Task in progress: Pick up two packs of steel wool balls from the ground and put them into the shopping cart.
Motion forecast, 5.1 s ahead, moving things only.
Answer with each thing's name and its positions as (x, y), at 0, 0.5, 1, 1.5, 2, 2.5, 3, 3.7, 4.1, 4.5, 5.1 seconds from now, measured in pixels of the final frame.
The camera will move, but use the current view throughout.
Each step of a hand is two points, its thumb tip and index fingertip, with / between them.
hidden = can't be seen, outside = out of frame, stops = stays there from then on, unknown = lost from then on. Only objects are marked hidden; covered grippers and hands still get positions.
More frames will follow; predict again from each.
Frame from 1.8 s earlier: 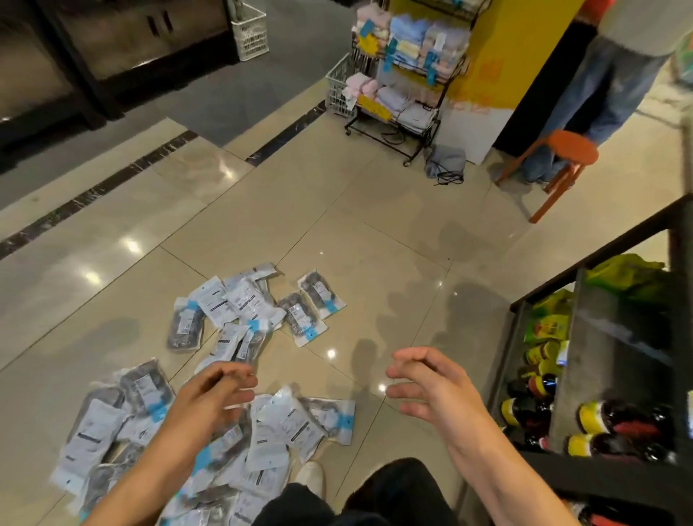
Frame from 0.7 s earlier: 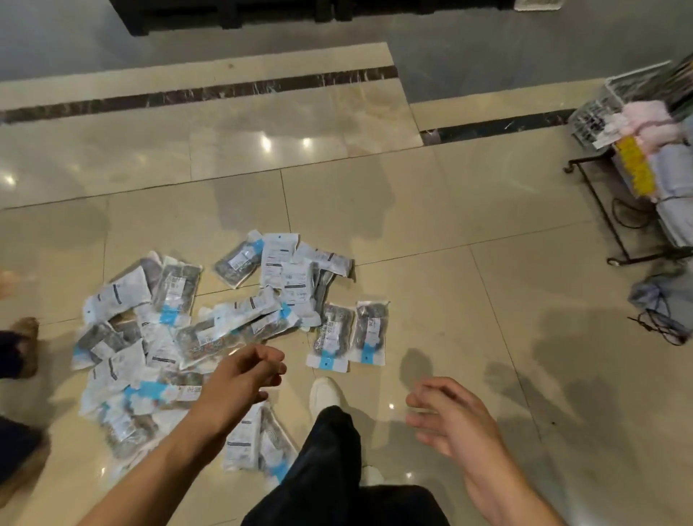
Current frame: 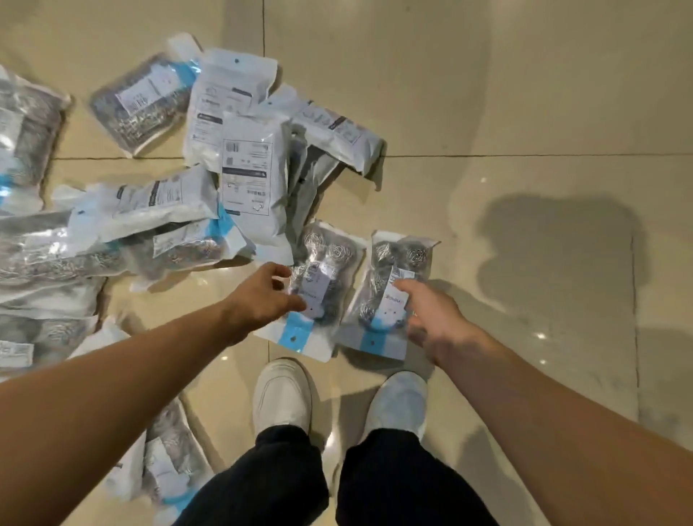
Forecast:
steel wool pack, clear front: (315, 289) (316, 295) (280, 335) hidden hidden hidden hidden hidden hidden hidden hidden
steel wool pack, clear front: (388, 294) (386, 295) (425, 325) hidden hidden hidden hidden hidden hidden hidden hidden
left hand: (304, 306)/(292, 280) (325, 296)/(311, 293) (288, 364)/(280, 332) unknown
right hand: (392, 279)/(393, 293) (374, 291)/(385, 303) (430, 359)/(451, 317) unknown

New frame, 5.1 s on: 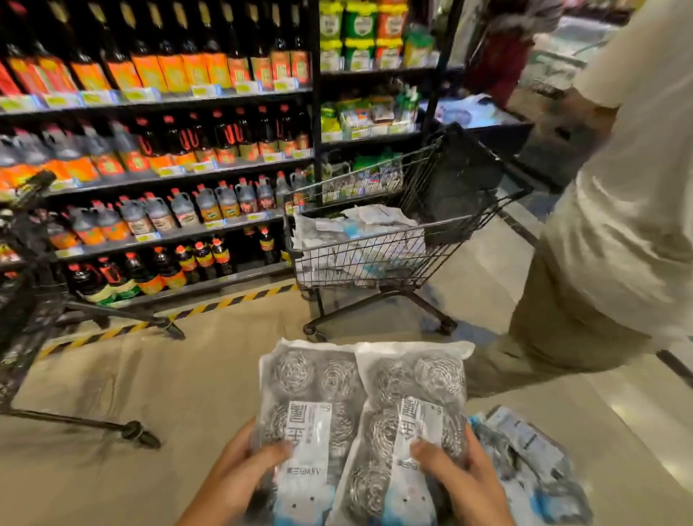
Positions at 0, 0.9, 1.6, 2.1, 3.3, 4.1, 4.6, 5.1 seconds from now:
steel wool pack, clear front: (306, 434) (354, 239) (364, 196) (379, 221) (389, 241) (389, 241) hidden hidden
steel wool pack, clear front: (409, 434) (414, 252) (392, 219) (392, 244) (403, 253) (403, 253) hidden hidden
left hand: (308, 484)/(304, 428) (383, 186)/(366, 192) (384, 152)/(386, 162) (395, 187)/(391, 188) (387, 196)/(395, 192) (451, 259)/(458, 263) (472, 373)/(476, 381) outside
right hand: (404, 449)/(423, 409) (421, 231)/(431, 219) (402, 194)/(408, 195) (409, 217)/(408, 228) (412, 195)/(413, 195) (466, 317)/(468, 313) (415, 469)/(418, 467) outside

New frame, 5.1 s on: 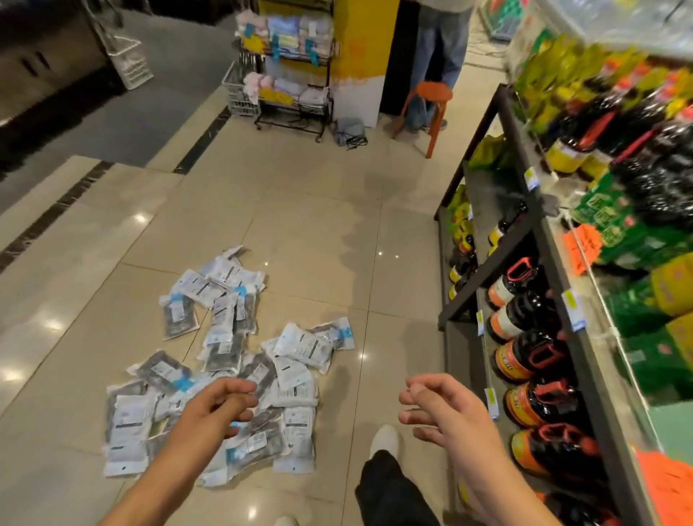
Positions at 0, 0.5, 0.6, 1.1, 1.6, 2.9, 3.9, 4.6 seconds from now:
steel wool pack, white back: (235, 275) (235, 275) (235, 275) (235, 275) (235, 275) (235, 275) (225, 257) (184, 143)
steel wool pack, white back: (228, 255) (228, 255) (228, 255) (228, 255) (228, 255) (228, 255) (216, 228) (157, 111)
left hand: (244, 401)/(254, 394) (296, 297)/(303, 290) (287, 285)/(294, 279) (254, 207)/(258, 201) (253, 150)/(253, 148) (214, 252)/(211, 257) (221, 248)/(218, 259) (168, 130)/(166, 141)
right hand: (412, 389)/(406, 386) (399, 242)/(396, 241) (385, 228)/(381, 229) (333, 160)/(330, 160) (301, 105)/(299, 104) (211, 232)/(212, 233) (226, 228)/(217, 229) (178, 112)/(162, 115)

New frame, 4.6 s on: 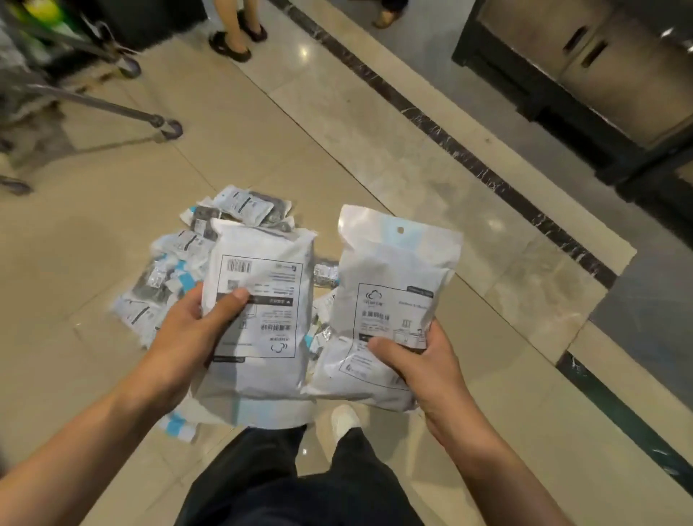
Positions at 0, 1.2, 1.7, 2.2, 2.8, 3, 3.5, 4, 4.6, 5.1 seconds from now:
steel wool pack, white back: (258, 320) outside outside outside outside outside outside outside outside outside
steel wool pack, white back: (384, 309) outside outside outside outside outside outside outside outside outside
left hand: (246, 291)/(253, 284) outside outside outside outside outside outside outside outside outside
right hand: (370, 350)/(388, 318) outside outside outside outside outside outside outside outside outside

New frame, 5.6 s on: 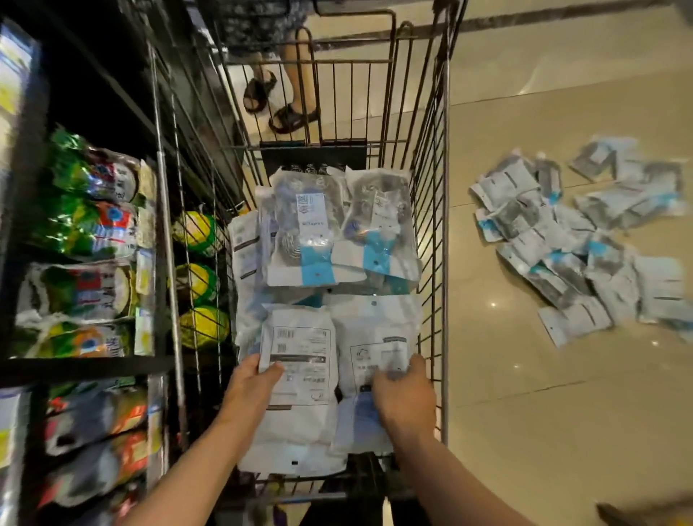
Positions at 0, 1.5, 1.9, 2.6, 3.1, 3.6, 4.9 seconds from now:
steel wool pack, white back: (297, 385) (320, 390) stops
steel wool pack, white back: (375, 369) (357, 373) stops
steel wool pack, clear front: hidden outside outside outside outside outside (684, 308)
left hand: (279, 369)/(287, 358) (686, 429)/(689, 414) outside outside outside outside (674, 298)/(659, 299)
right hand: (382, 379)/(394, 368) outside outside outside outside outside (685, 306)/(685, 302)

